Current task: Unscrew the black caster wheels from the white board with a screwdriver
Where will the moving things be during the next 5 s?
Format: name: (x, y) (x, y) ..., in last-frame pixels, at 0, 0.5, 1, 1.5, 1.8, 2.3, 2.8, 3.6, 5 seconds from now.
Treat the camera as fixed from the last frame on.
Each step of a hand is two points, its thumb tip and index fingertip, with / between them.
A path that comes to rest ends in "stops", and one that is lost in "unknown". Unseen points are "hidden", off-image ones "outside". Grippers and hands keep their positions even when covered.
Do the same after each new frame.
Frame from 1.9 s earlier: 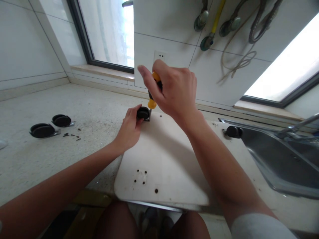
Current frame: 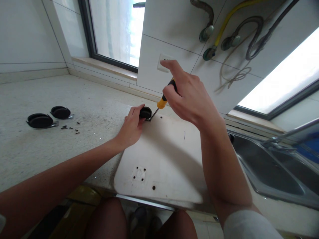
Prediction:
yellow and black screwdriver: (163, 100) (162, 99) (164, 100) (163, 99) (163, 98) (162, 95) (171, 90) (165, 96) (165, 97)
right hand: (162, 81)/(160, 76) (160, 78)/(163, 80) (164, 77)/(162, 74) (166, 80)/(163, 67) (165, 82)/(164, 66) (160, 81)/(166, 79) (176, 71)/(180, 69) (170, 80)/(168, 75) (166, 80)/(168, 79)

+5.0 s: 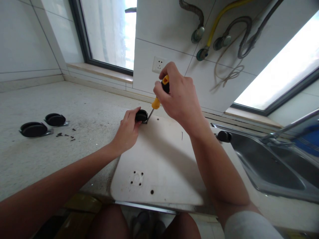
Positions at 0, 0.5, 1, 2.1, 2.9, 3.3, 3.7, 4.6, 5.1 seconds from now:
yellow and black screwdriver: (158, 99) (159, 98) (157, 101) (169, 99) (167, 113) (167, 113) (167, 113) (170, 106) (167, 100)
left hand: (138, 121)/(141, 108) (138, 121)/(141, 108) (138, 121)/(141, 108) (144, 123)/(150, 127) (150, 120)/(148, 125) (134, 104)/(133, 106) (79, 128)/(78, 131) (141, 118)/(143, 109) (139, 118)/(145, 108)
right hand: (158, 82)/(160, 82) (162, 83)/(161, 80) (158, 89)/(156, 83) (174, 82)/(175, 79) (170, 94)/(169, 96) (169, 95)/(169, 96) (169, 95)/(169, 97) (179, 91)/(179, 95) (175, 83)/(178, 84)

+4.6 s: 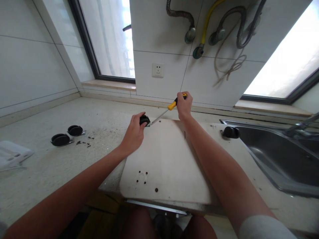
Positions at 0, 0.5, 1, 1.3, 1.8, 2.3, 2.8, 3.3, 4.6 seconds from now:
yellow and black screwdriver: (170, 108) (164, 102) (161, 103) (155, 102) (151, 100) (152, 101) (152, 102) (153, 104) (153, 100)
right hand: (178, 92)/(178, 96) (169, 86)/(172, 87) (163, 87)/(165, 86) (152, 88)/(154, 89) (147, 84)/(151, 87) (145, 88)/(151, 89) (145, 90)/(148, 89) (146, 83)/(153, 89) (151, 86)/(146, 80)

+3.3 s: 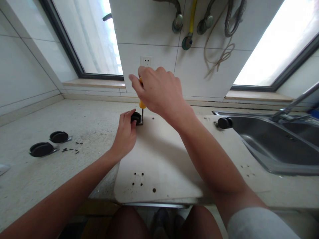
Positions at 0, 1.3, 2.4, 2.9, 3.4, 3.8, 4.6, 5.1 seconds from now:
yellow and black screwdriver: (143, 100) (143, 96) (143, 96) (143, 94) (143, 95) (143, 95) (141, 94) (146, 95)
right hand: (132, 77)/(141, 84) (138, 80)/(132, 74) (135, 80)/(133, 68) (146, 76)/(134, 65) (141, 76)/(133, 65) (143, 75)/(133, 62) (140, 78)/(133, 61) (138, 81)/(137, 73)

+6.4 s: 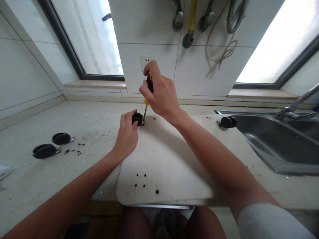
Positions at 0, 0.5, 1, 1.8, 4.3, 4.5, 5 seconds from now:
yellow and black screwdriver: (148, 96) (147, 94) (134, 102) (134, 103) (137, 110) (131, 109) (128, 111)
left hand: (135, 122)/(138, 111) (135, 121)/(136, 111) (133, 125)/(138, 111) (135, 127)/(138, 109) (137, 131)/(139, 129) stops
right hand: (147, 84)/(144, 78) (143, 80)/(142, 75) (130, 97)/(124, 92) (131, 99)/(123, 94) (125, 101)/(135, 97) (123, 98)/(120, 95) (118, 97)/(117, 95)

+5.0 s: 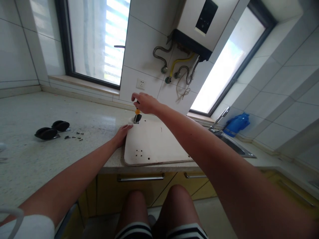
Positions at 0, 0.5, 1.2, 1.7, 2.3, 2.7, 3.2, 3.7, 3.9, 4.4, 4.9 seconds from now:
yellow and black screwdriver: (138, 111) (140, 111) (143, 108) (141, 103) (145, 103) (145, 103) (145, 106) stops
right hand: (135, 102)/(132, 101) (139, 105)/(138, 100) (143, 105)/(138, 94) (135, 103)/(136, 94) (143, 100)/(142, 95) (141, 100)/(139, 90) (144, 100)/(139, 94) (142, 100)/(139, 94) (145, 100)/(140, 93) (142, 101)/(141, 92) (145, 104)/(139, 94)

